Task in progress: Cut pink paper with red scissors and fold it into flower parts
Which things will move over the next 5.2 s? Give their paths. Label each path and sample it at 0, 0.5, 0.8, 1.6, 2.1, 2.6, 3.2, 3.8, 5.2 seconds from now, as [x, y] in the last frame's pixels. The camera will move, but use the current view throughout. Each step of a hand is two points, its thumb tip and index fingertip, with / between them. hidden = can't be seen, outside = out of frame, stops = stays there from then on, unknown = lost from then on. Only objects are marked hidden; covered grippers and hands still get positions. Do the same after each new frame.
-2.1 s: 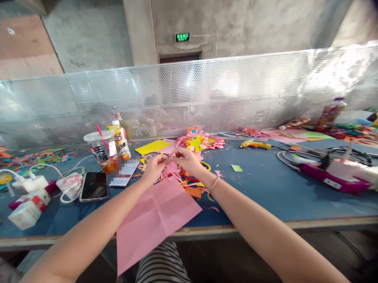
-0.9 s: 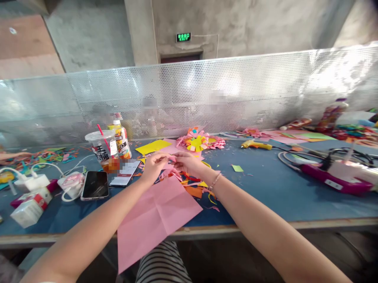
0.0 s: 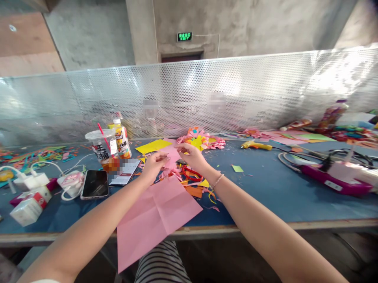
right hand: [180, 153]/[174, 148] [181, 155]/[172, 152] [183, 159]/[170, 154] [181, 155]/[171, 152] [179, 156]/[172, 152] [180, 155]/[172, 153] [182, 158]/[169, 154] [183, 157]/[170, 155] [176, 156]/[172, 151]

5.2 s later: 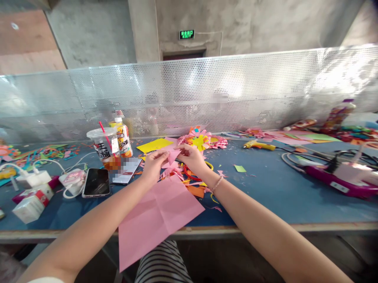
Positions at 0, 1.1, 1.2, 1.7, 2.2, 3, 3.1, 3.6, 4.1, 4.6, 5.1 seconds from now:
small folded pink paper: [173, 155] [172, 158] [172, 158] [171, 158] [171, 158] [173, 154] [174, 154] [174, 155] [166, 157] [164, 153] [159, 151]
left hand: [169, 154]/[170, 152] [171, 155]/[170, 153] [171, 155]/[170, 154] [170, 154]/[169, 153] [171, 156]/[171, 156] [175, 158]/[172, 160] [173, 157]/[171, 161] [175, 158]/[171, 160] [168, 155]/[164, 155] [167, 153]/[165, 152] [161, 148]/[161, 148]
right hand: [178, 155]/[174, 150] [177, 154]/[175, 150] [177, 155]/[176, 149] [179, 154]/[176, 149] [173, 155]/[173, 155] [174, 158]/[176, 156] [173, 159]/[175, 155] [174, 158]/[173, 153] [192, 171]/[195, 163] [191, 162]/[196, 162] [175, 160]/[181, 162]

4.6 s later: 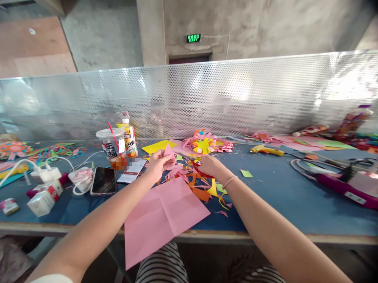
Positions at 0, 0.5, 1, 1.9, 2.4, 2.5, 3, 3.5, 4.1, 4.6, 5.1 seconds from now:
small folded pink paper: [169, 155] [164, 153] [162, 150] [162, 149] [163, 149] [163, 149] [169, 153] [179, 166] [176, 162] [176, 161] [172, 164]
red scissors: [195, 163] [186, 159] [185, 160] [184, 161] [185, 158] [185, 158] [192, 157] hidden hidden hidden hidden
left hand: [172, 155]/[170, 154] [167, 149]/[166, 150] [165, 148]/[165, 154] [166, 148]/[167, 154] [167, 149]/[168, 155] [168, 149]/[168, 155] [171, 154]/[172, 158] [181, 164]/[179, 171] [176, 157]/[173, 166] [175, 158]/[178, 159] [173, 158]/[175, 161]
right hand: [196, 165]/[200, 165] [180, 162]/[186, 164] [179, 163]/[183, 168] [176, 165]/[188, 171] [178, 162]/[189, 169] [179, 162]/[189, 168] [191, 160]/[197, 161] [182, 160]/[177, 156] [183, 157]/[181, 158] [183, 158]/[179, 159] [181, 164]/[175, 165]

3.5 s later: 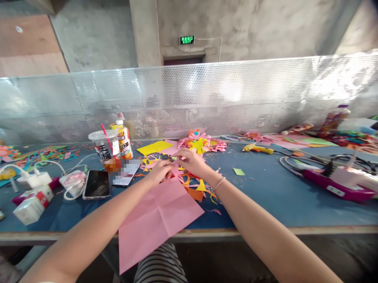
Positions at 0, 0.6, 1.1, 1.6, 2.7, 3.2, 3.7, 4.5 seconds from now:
small folded pink paper: [174, 167] [171, 163] [171, 162] [167, 165] [167, 162] [165, 160] [168, 155] [174, 158]
left hand: [176, 164]/[174, 171] [171, 158]/[169, 167] [170, 158]/[173, 160] [168, 159]/[170, 162] [169, 155]/[168, 160] [166, 154]/[167, 158] [165, 153]/[166, 158] [173, 160]/[175, 158]
right hand: [176, 160]/[172, 157] [178, 157]/[176, 158] [178, 159]/[174, 160] [176, 164]/[171, 166] [175, 166]/[167, 165] [177, 166]/[166, 164] [179, 155]/[180, 155] [178, 156]/[177, 152]

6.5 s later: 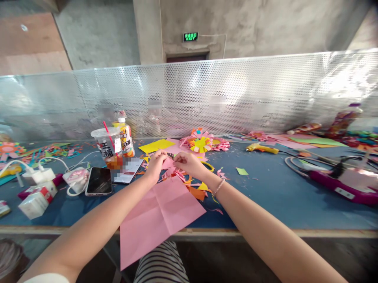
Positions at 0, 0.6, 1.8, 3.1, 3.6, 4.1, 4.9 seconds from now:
small folded pink paper: [168, 162] [173, 162] [173, 161] [177, 163] [176, 165] [170, 153] [177, 156]
left hand: [166, 157]/[166, 158] [172, 161]/[171, 158] [171, 158]/[170, 157] [174, 160]/[174, 161] [174, 164]/[174, 164] [169, 155]/[167, 156] [177, 160]/[173, 160]
right hand: [173, 164]/[175, 164] [180, 158]/[177, 159] [180, 161]/[171, 163] [178, 158]/[177, 161] [178, 160]/[173, 161] [179, 164]/[170, 157] [179, 154]/[179, 155]

